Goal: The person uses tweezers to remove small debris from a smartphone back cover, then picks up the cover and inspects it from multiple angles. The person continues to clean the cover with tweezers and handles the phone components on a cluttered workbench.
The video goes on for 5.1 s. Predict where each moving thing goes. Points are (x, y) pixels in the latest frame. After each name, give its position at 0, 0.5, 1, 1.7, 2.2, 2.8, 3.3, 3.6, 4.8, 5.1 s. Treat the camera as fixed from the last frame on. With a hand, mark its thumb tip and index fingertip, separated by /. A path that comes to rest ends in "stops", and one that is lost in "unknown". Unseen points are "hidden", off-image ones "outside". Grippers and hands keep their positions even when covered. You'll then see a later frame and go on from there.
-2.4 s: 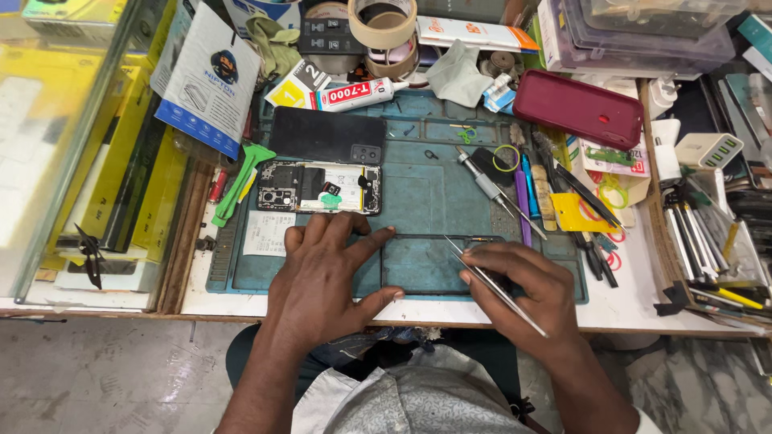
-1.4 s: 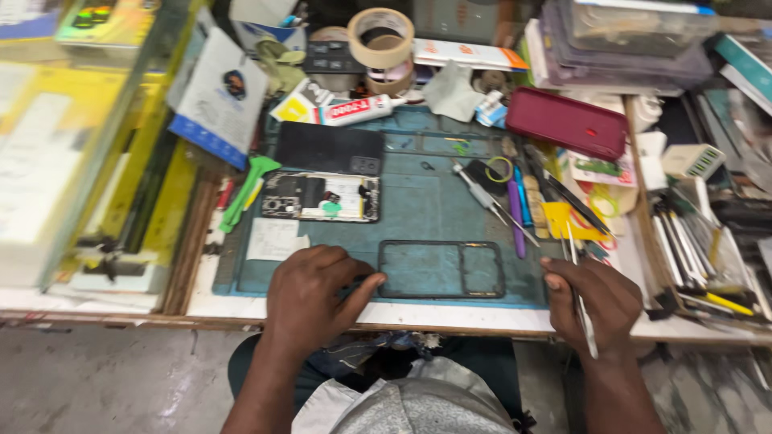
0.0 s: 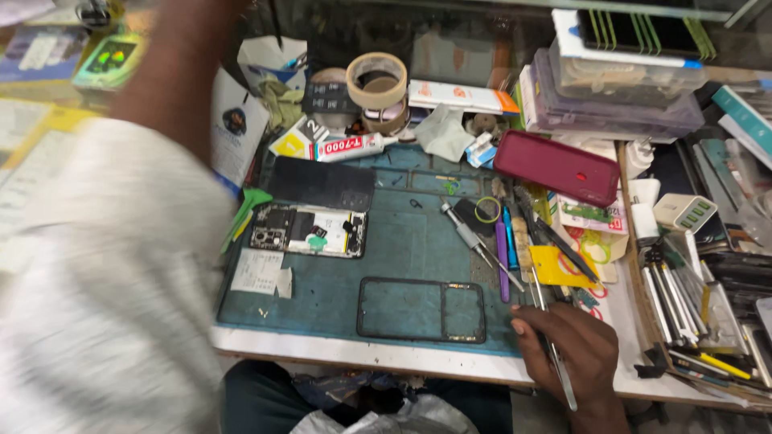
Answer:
metal tweezers: (552, 344) (547, 346) (555, 337) (497, 365) (415, 329) (405, 324) (397, 330) (400, 332) (400, 335) (399, 324)
left hand: (272, 9)/(261, 8) (221, 90)/(202, 80) (217, 176)/(187, 147) (335, 303)/(336, 293) (353, 321)/(342, 297) (353, 321)/(346, 296) stops
right hand: (518, 318)/(521, 309) (513, 315)/(514, 307) (535, 301)/(536, 280) (467, 342)/(467, 323) (384, 318)/(383, 296) (377, 317)/(375, 301) (371, 314)/(368, 299) (372, 315)/(371, 299) (375, 312)/(372, 297) (379, 307)/(377, 293)

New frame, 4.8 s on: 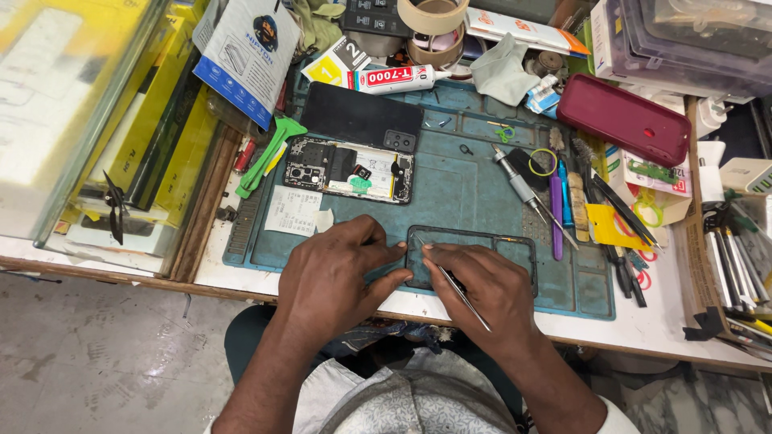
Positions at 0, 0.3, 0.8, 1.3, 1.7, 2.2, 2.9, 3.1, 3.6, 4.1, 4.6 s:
left hand: (408, 277)/(400, 254) (408, 277)/(400, 253) (407, 275)/(396, 248) (394, 265)/(387, 261) (369, 249)/(383, 214) (410, 281)/(398, 235) (409, 282)/(399, 244) stops
right hand: (431, 267)/(430, 252) (436, 263)/(436, 247) (433, 272)/(436, 251) (422, 297)/(426, 279) (435, 268)/(436, 249) (432, 270)/(431, 255) (431, 265)/(432, 251) stops

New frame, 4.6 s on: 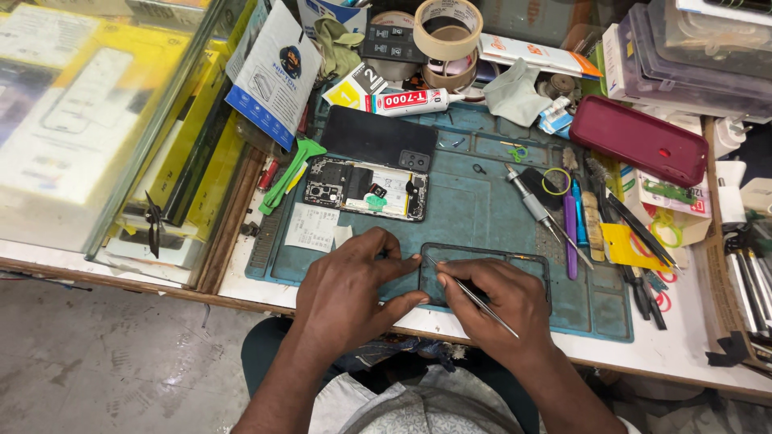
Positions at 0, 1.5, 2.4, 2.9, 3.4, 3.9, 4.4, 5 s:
metal tweezers: (478, 301) (490, 303) (453, 302) (465, 255) (476, 289) (470, 294) (473, 301) (470, 289)
left hand: (424, 300)/(417, 262) (436, 296)/(434, 258) (412, 303)/(402, 263) (402, 282)/(390, 245) (419, 299)/(410, 260) stops
right hand: (444, 282)/(445, 267) (462, 280)/(463, 264) (427, 286)/(430, 264) (430, 246)/(430, 230) (439, 273)/(440, 258) (439, 279)/(442, 266) (440, 279)/(439, 261) (442, 273)/(443, 248)

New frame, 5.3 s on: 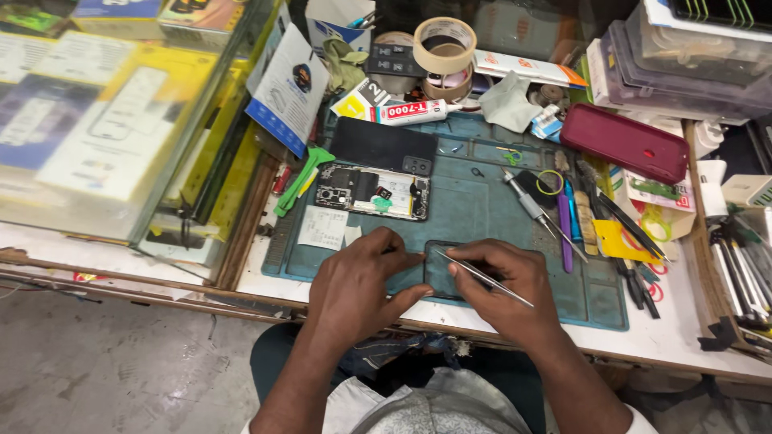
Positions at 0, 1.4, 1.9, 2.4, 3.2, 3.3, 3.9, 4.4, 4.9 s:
metal tweezers: (485, 277) (482, 290) (485, 293) (483, 287) (487, 278) stops
right hand: (452, 270)/(452, 254) (451, 281)/(447, 266) (450, 285)/(452, 276) (448, 281)/(451, 273) (449, 269)/(447, 258) (450, 267)/(446, 254) (450, 268)/(446, 256) (450, 267)/(448, 257) (450, 270)/(449, 262)

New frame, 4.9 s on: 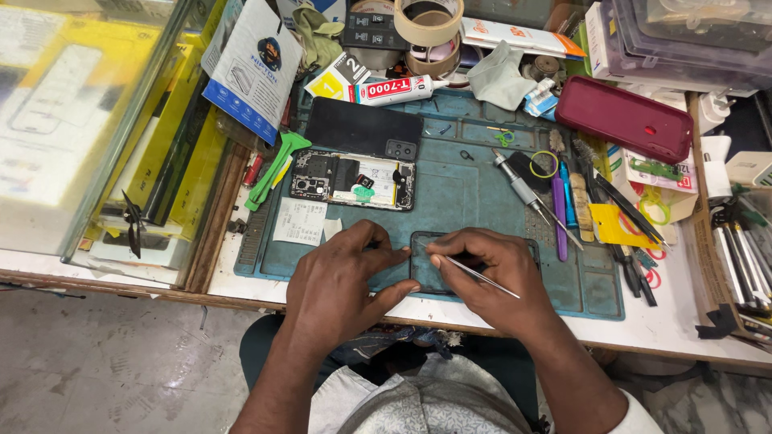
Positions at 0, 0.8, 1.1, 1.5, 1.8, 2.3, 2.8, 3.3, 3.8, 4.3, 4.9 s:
metal tweezers: (473, 271) (475, 268) (471, 271) (465, 271) (469, 271) (470, 266) (467, 269) (476, 278) (457, 277) (462, 298) (468, 300)
left hand: (414, 289)/(403, 254) (413, 288)/(402, 255) (414, 288)/(401, 255) (414, 287)/(404, 253) (414, 287)/(403, 254) (414, 289)/(403, 254) (416, 289)/(404, 254) (414, 288)/(403, 255) (413, 286)/(403, 263) outside outside
right hand: (437, 262)/(437, 253) (437, 266)/(437, 249) (432, 265)/(433, 247) (431, 262)/(432, 244) (431, 266)/(433, 249) (431, 263)/(433, 248) (432, 260)/(433, 246) (434, 251)/(427, 238) (428, 262)/(430, 244) (442, 276)/(445, 266) (445, 277)/(447, 269)

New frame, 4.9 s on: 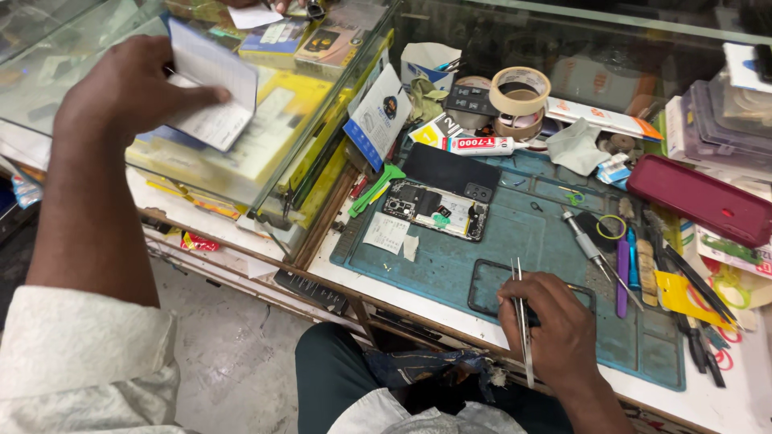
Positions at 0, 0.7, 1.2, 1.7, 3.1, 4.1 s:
metal tweezers: (523, 323) (521, 320) (521, 319) (525, 320) (570, 328) (540, 311)
small blue-covered notebook: (210, 90) (111, 229) (111, 220) (122, 217) hidden hidden
left hand: (220, 97)/(191, 69) (90, 248)/(100, 236) (102, 246)/(103, 229) (101, 235)/(103, 217) unknown
right hand: (505, 300)/(508, 291) (499, 296)/(501, 289) (499, 296)/(503, 291) (503, 298)/(507, 291) (539, 290)/(540, 266) (502, 299)/(501, 276)

